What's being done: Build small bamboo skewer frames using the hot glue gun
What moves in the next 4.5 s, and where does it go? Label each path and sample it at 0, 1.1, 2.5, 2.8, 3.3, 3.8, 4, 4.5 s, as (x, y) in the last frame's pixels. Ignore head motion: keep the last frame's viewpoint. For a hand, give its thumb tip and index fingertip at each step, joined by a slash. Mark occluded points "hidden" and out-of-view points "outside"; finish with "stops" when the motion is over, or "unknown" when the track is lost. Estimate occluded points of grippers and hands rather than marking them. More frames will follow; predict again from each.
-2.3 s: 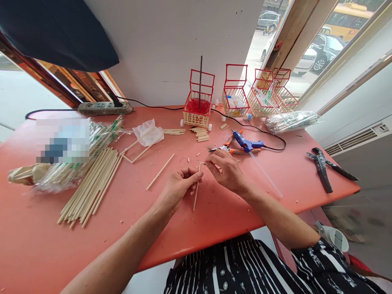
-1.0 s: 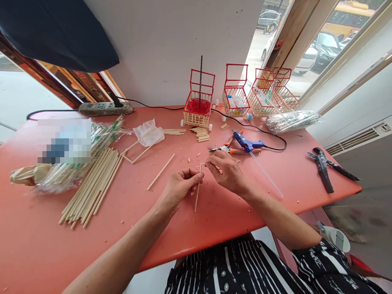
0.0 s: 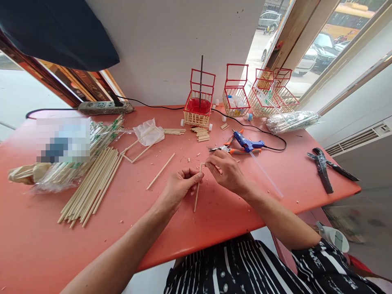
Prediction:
left hand: (208, 173)/(201, 178) (206, 172)/(201, 178) (207, 172)/(201, 178) (206, 172)/(201, 176) (206, 171)/(200, 158) (206, 173)/(201, 160) (206, 174)/(196, 155) (197, 167)/(201, 156)

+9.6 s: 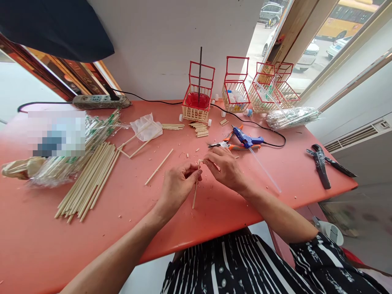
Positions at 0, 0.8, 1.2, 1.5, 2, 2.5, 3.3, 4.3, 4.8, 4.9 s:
L-shaped bamboo skewer frame: (197, 182) (197, 181) (197, 181) (196, 175) (202, 176) (203, 177) (201, 181) (197, 178) (185, 166) (178, 163)
left hand: (201, 171)/(203, 172) (203, 169)/(202, 169) (205, 167)/(202, 168) (202, 163)/(197, 165) (207, 166)/(202, 167) (208, 167)/(204, 168) (209, 170)/(205, 171) (203, 166)/(204, 167) (190, 155)/(189, 155) (184, 151)/(184, 151)
right hand: (204, 160)/(205, 165) (204, 159)/(203, 162) (202, 161)/(202, 157) (201, 159)/(206, 155) (197, 162)/(201, 161) (199, 162)/(204, 162) (205, 160)/(208, 160) (225, 137)/(222, 148) (210, 157)/(218, 158) (202, 167)/(210, 167)

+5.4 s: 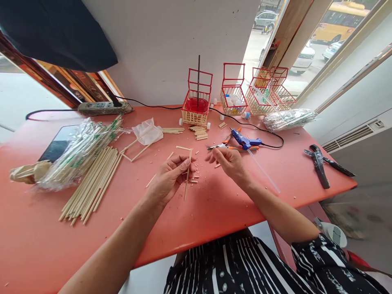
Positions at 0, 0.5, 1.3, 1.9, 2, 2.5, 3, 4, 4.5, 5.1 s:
L-shaped bamboo skewer frame: (188, 171) (190, 171) (196, 178) (195, 171) (195, 175) (200, 170) (199, 169) (190, 176) (188, 178) (188, 179)
left hand: (194, 160)/(195, 160) (196, 161)/(198, 162) (202, 166)/(204, 167) (202, 164)/(200, 167) (204, 165)/(201, 168) (203, 169)/(202, 171) (203, 168)/(201, 171) (196, 161)/(190, 157) stops
right hand: (211, 150)/(207, 161) (208, 157)/(202, 152) (212, 149)/(210, 156) (213, 146)/(212, 154) (213, 146)/(211, 154) (212, 148)/(207, 151) (205, 160)/(203, 150) (203, 159)/(205, 165) stops

